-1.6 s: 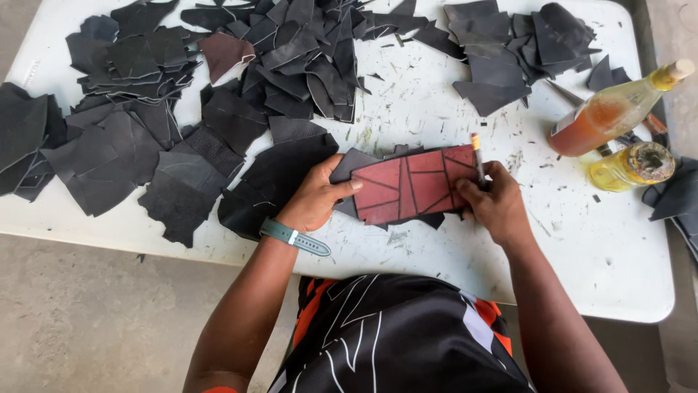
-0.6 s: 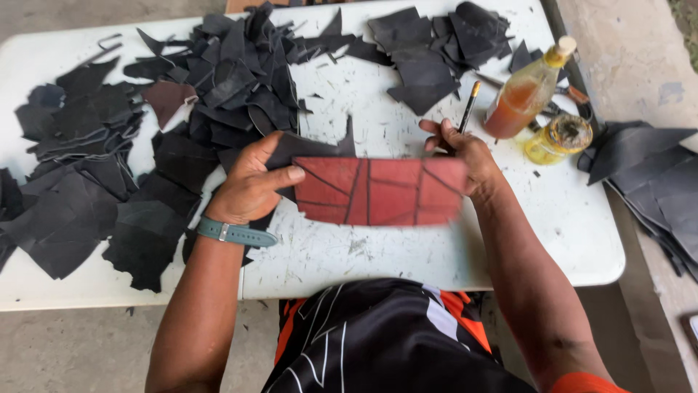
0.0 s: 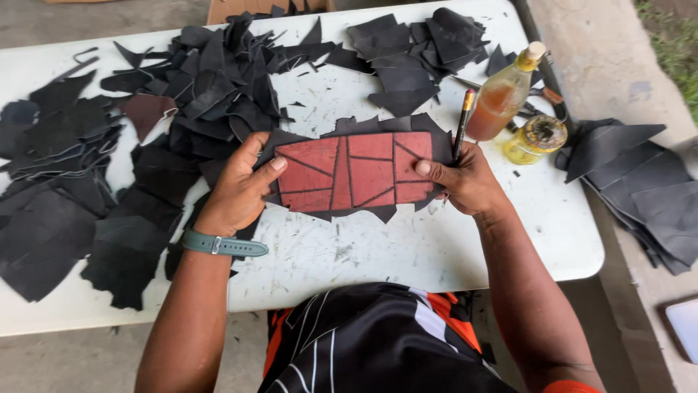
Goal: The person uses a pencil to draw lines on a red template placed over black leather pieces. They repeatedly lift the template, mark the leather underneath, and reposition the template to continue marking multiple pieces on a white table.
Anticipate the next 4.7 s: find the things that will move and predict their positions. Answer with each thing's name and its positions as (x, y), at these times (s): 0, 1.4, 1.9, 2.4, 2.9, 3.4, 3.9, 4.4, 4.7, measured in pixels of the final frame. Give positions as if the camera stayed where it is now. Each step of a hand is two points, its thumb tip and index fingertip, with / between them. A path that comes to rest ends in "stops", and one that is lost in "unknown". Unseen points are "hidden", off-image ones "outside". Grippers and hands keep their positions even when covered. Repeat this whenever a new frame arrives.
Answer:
red template with black lines: (353, 170) (385, 171) (389, 172) (386, 173) (385, 174) (385, 179) (388, 175) (382, 182) (372, 209)
black pencil with eraser: (461, 126) (488, 137) (501, 140) (497, 141) (489, 134) (486, 141) (490, 144) (493, 141) (441, 167)
black leather patchwork piece: (356, 167) (381, 168) (384, 168) (382, 169) (379, 172) (380, 176) (382, 171) (376, 179) (369, 209)
left hand: (282, 161)/(286, 144) (319, 169)/(317, 140) (320, 169)/(316, 143) (317, 172)/(311, 144) (319, 171)/(317, 138) (319, 177)/(315, 142) (320, 172)/(313, 144) (313, 179)/(306, 146) (317, 204)/(309, 173)
right hand: (422, 166)/(421, 162) (452, 168)/(452, 163) (456, 172)/(455, 162) (453, 169)/(453, 165) (451, 168)/(452, 166) (452, 172)/(453, 171) (454, 175)/(455, 173) (446, 184)/(456, 178) (420, 209)/(439, 191)

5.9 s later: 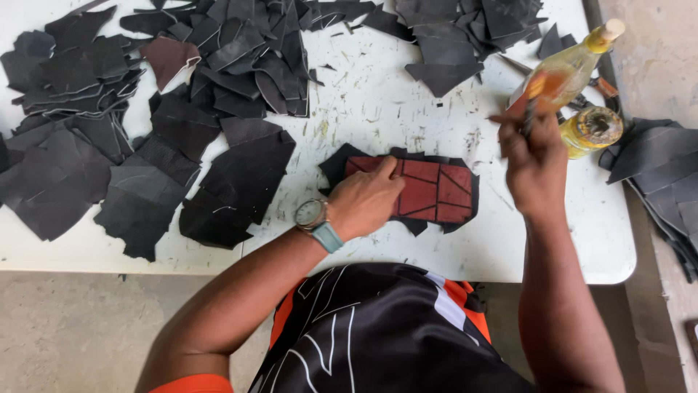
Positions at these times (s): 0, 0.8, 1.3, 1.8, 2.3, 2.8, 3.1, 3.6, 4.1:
black pencil with eraser: (530, 109) (357, 117) (359, 104) (384, 105) (507, 126) (419, 113) (379, 100) (392, 97) (462, 118)
left hand: (387, 195)/(390, 188) (416, 207)/(421, 193) (423, 206)/(425, 181) (427, 207)/(442, 176) (428, 207)/(435, 175) (435, 207)/(442, 174) (430, 205)/(440, 177) (433, 207)/(440, 176) (437, 208)/(443, 176)
right hand: (493, 130)/(490, 117) (345, 164)/(353, 159) (349, 153)/(352, 148) (367, 139)/(370, 138) (471, 148)/(475, 147) (410, 145)/(414, 137) (358, 135)/(361, 132) (371, 137)/(376, 135) (434, 141)/(438, 145)

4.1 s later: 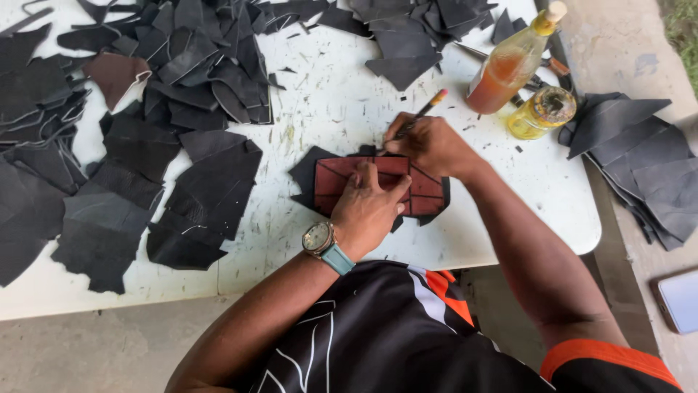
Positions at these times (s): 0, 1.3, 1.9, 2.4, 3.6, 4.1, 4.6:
black pencil with eraser: (417, 118) (473, 147) (500, 163) (331, 151) (412, 114) (480, 141) (508, 183)
left hand: (405, 208)/(406, 176) (417, 205)/(421, 171) (417, 211)/(415, 181) (415, 220)/(404, 225) (416, 211)/(426, 181) (416, 213)/(424, 181) (396, 202)/(413, 188)
right hand: (393, 143)/(398, 147) (451, 164)/(453, 164) (458, 189)/(455, 181) (318, 189)/(320, 184) (401, 146)/(404, 143) (456, 169)/(456, 166) (451, 202)/(449, 199)

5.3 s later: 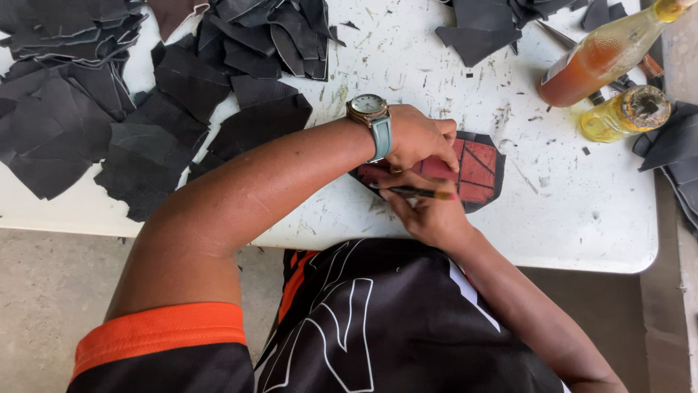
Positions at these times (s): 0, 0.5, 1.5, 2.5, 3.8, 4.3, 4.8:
black pencil with eraser: (412, 191) (462, 186) (523, 178) (420, 196) (539, 175) (528, 182) (530, 171)
left hand: (400, 166)/(449, 170) (396, 167)/(447, 171) (417, 164)/(464, 170) (426, 172)/(460, 180) (432, 172)/(475, 184) (438, 170)/(475, 181) (440, 171)/(477, 182)
right hand: (389, 195)/(389, 185) (426, 198)/(427, 188) (501, 197)/(496, 192) (384, 193)/(383, 182) (502, 189)/(501, 183) stops

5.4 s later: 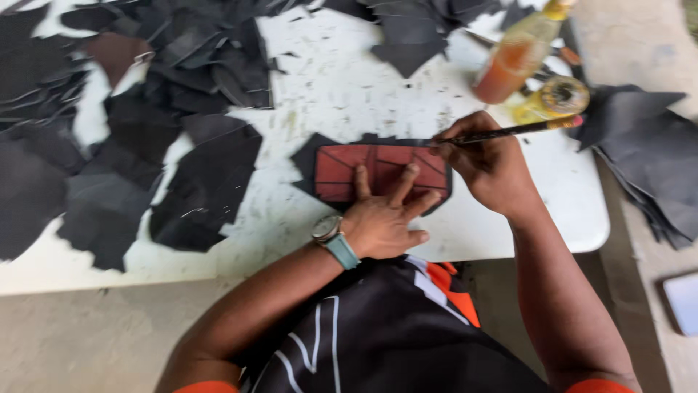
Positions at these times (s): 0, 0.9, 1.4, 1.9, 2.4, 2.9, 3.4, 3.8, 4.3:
red template with black lines: (381, 174) (381, 174) (381, 174) (381, 174) (381, 174) (381, 174) (416, 190) (385, 168) (333, 107)
black pencil with eraser: (507, 132) (333, 166) (330, 161) (339, 107) (430, 112) (487, 123) (450, 160) (481, 146) (590, 129)
black leather patchwork piece: (373, 172) (373, 172) (373, 172) (373, 172) (373, 172) (373, 172) (412, 192) (418, 205) (467, 174)
left hand: (437, 233)/(443, 182) (430, 238)/(439, 196) (434, 239)/(440, 196) (432, 239)/(439, 202) (422, 217)/(438, 196) (417, 208)/(436, 183) (381, 219)/(362, 153) (351, 155)/(342, 139) (345, 124)/(414, 132)
right hand: (440, 156)/(441, 145) (324, 199)/(337, 194) (317, 197)/(322, 191) (328, 146)/(333, 142) (404, 142)/(408, 139) (457, 152)/(458, 150) (468, 185)/(465, 152) (460, 187)/(463, 173) (550, 169)/(547, 160)

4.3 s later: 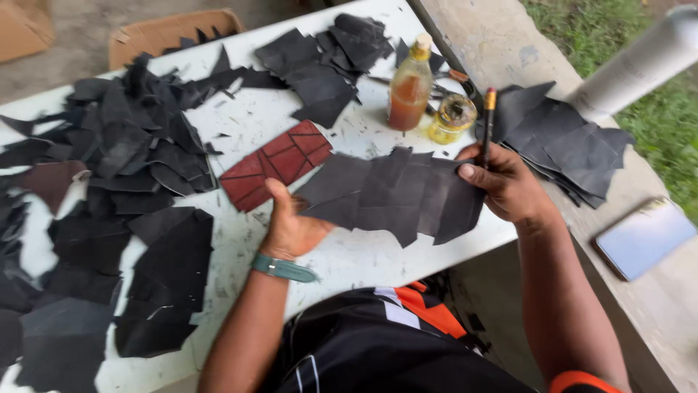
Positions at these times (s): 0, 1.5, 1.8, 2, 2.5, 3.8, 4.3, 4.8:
red template with black lines: (276, 165) (276, 165) (276, 165) (275, 167) (282, 164) (427, 169) (439, 179) (321, 197)
black pencil with eraser: (486, 131) hidden hidden (328, 131) (309, 120) (501, 163) (517, 161) (385, 143)
black leather patchwork piece: (393, 196) (455, 128) stops
black leather patchwork piece: (164, 281) (164, 281) (164, 281) (164, 281) (177, 266) (303, 192) (310, 197) (286, 206)
left hand: (276, 181)/(342, 172) (337, 243)/(341, 223) (332, 272)/(327, 242) (308, 284)/(301, 256) (185, 260)/(175, 230) (238, 203)/(246, 189) (243, 198)/(252, 187) (226, 197)/(240, 190)

